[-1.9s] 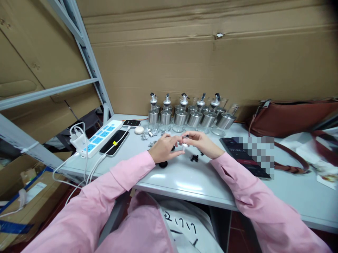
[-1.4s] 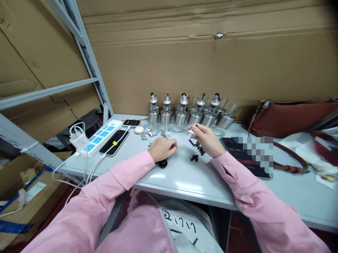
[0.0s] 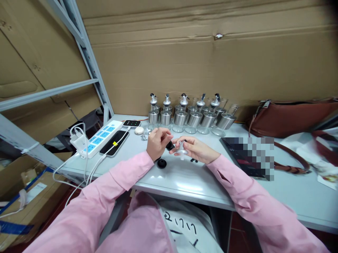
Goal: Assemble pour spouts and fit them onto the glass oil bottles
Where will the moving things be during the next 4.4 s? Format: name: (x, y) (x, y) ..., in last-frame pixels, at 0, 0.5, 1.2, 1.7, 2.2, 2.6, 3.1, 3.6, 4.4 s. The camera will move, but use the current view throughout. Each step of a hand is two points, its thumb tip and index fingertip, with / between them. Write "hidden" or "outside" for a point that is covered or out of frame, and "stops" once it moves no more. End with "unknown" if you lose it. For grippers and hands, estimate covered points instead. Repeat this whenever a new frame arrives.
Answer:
silver metal pour spout: (181, 148) (189, 139) (190, 137) (187, 139) (187, 138) (188, 137) (188, 132) (187, 132) (186, 135)
black round spout stopper: (170, 145) (178, 135) (179, 132) (179, 133) (179, 133) (180, 134) (181, 135) (182, 136) (183, 138)
left hand: (171, 135)/(169, 135) (172, 138)/(177, 137) (176, 137)/(177, 134) (176, 138)/(176, 134) (178, 139)/(180, 133) (179, 139)/(178, 136) (179, 140)/(178, 137) (179, 140)/(179, 137) (179, 143)/(181, 135)
right hand: (183, 144)/(177, 146) (190, 134)/(184, 135) (192, 130)/(185, 133) (188, 134)/(183, 135) (189, 135)/(184, 135) (192, 131)/(186, 132) (193, 125)/(189, 128) (190, 128)/(188, 128) (188, 132)/(186, 132)

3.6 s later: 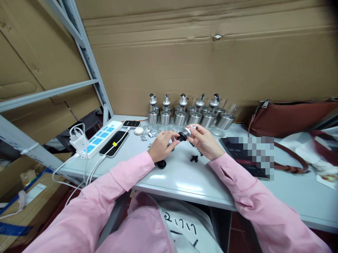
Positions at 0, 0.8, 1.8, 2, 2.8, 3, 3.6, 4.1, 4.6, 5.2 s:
black round spout stopper: (182, 136) (182, 138) (183, 141) (182, 141) (181, 139) stops
left hand: (179, 141)/(179, 138) (179, 143)/(181, 135) (181, 144)/(185, 136) (180, 144)/(185, 135) (177, 141)/(186, 131) (179, 142)/(184, 132) (179, 143)/(182, 137) (179, 143)/(182, 135) (178, 143)/(177, 136) (176, 144)/(175, 141)
right hand: (190, 128)/(188, 129) (187, 132)/(185, 132) (187, 135)/(185, 134) (187, 135)/(185, 134) (185, 132)/(186, 130) (184, 133)/(187, 135) (178, 143)/(177, 137) (180, 143)/(179, 135) (180, 142)/(181, 136) (180, 143)/(182, 136)

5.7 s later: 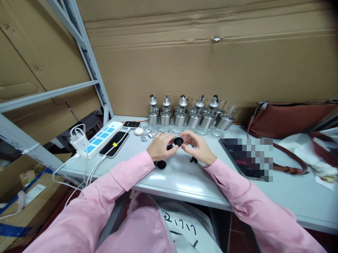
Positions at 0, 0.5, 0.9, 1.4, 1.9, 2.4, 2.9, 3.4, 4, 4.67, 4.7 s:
silver metal pour spout: hidden (179, 149) (179, 149) (179, 149) (178, 143) (179, 138) (175, 135) (175, 135) (176, 139) stops
left hand: (177, 146)/(173, 146) (176, 150)/(171, 150) (175, 149)/(170, 150) (176, 149)/(171, 151) (175, 143)/(175, 141) (180, 146)/(183, 138) (177, 147)/(181, 142) (176, 147)/(181, 143) (179, 146)/(180, 143) (180, 148)/(183, 136) (180, 148)/(183, 136)
right hand: (181, 146)/(180, 138) (181, 150)/(180, 142) (182, 150)/(182, 143) (183, 151)/(184, 144) (179, 145)/(183, 139) (180, 144)/(180, 140) (192, 140)/(190, 138) (191, 141)/(191, 144) (192, 141)/(191, 143) (192, 144)/(188, 141) (192, 144)/(188, 141)

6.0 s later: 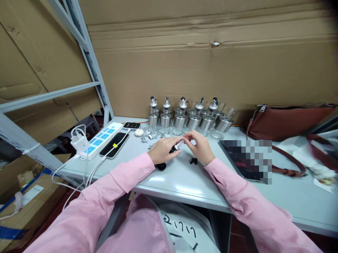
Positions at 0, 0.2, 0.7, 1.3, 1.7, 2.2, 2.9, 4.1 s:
silver metal pour spout: (178, 145) (178, 145) (178, 147) (177, 144) (176, 144) (177, 143) (177, 142) (174, 139)
left hand: (179, 152)/(184, 139) (179, 151)/(185, 139) (180, 153)/(186, 142) (179, 150)/(184, 138) (178, 149)/(184, 138) (178, 149)/(183, 137) (179, 149)/(182, 134) (179, 142)/(181, 136)
right hand: (183, 138)/(184, 140) (185, 136)/(185, 139) (188, 133)/(190, 134) (188, 136)/(188, 136) (186, 137)/(184, 134) (184, 137)/(183, 136) (184, 138)/(184, 138) (181, 141)/(184, 144)

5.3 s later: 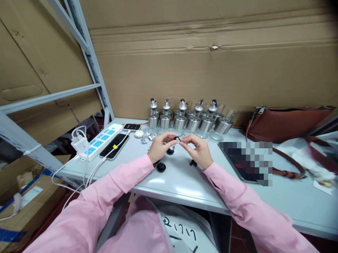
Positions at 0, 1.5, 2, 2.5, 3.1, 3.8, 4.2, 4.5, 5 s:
silver metal pour spout: (175, 140) (179, 145) (180, 145) (181, 144) (187, 146) (187, 146) (187, 147) stops
left hand: (177, 142)/(177, 137) (181, 143)/(173, 142) (181, 145)/(179, 143) (182, 145)/(177, 145) (183, 146)/(177, 147) (183, 146)/(182, 142) (183, 148)/(183, 143) (183, 147)/(184, 144) (182, 150)/(183, 150)
right hand: (180, 143)/(182, 144) (177, 148)/(178, 142) (182, 144)/(180, 144) (184, 141)/(183, 138) (176, 149)/(183, 135) (177, 149)/(182, 135) (176, 149)/(182, 135) (177, 150)/(183, 138) (176, 152)/(183, 142)

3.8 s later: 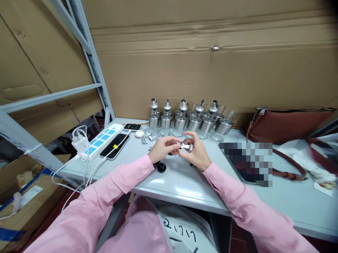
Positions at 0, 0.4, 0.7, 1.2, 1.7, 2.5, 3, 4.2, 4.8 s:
small black spout lever: (184, 141) (184, 142) (184, 143) (182, 145) (182, 147) (180, 144) (180, 151) (185, 144) (186, 146)
left hand: (184, 146)/(183, 143) (183, 148)/(183, 143) (183, 148)/(184, 144) (183, 150)/(184, 151) (184, 150)/(183, 149) (182, 146)/(177, 150) (186, 148)/(179, 152) (184, 148)/(186, 146) (184, 153)/(186, 147)
right hand: (178, 149)/(183, 136) (177, 149)/(183, 136) (177, 150)/(184, 138) (177, 152)/(184, 143) (177, 154)/(185, 145) (174, 152)/(184, 140) (175, 153)/(183, 141) (180, 149)/(182, 141) (179, 147)/(187, 152)

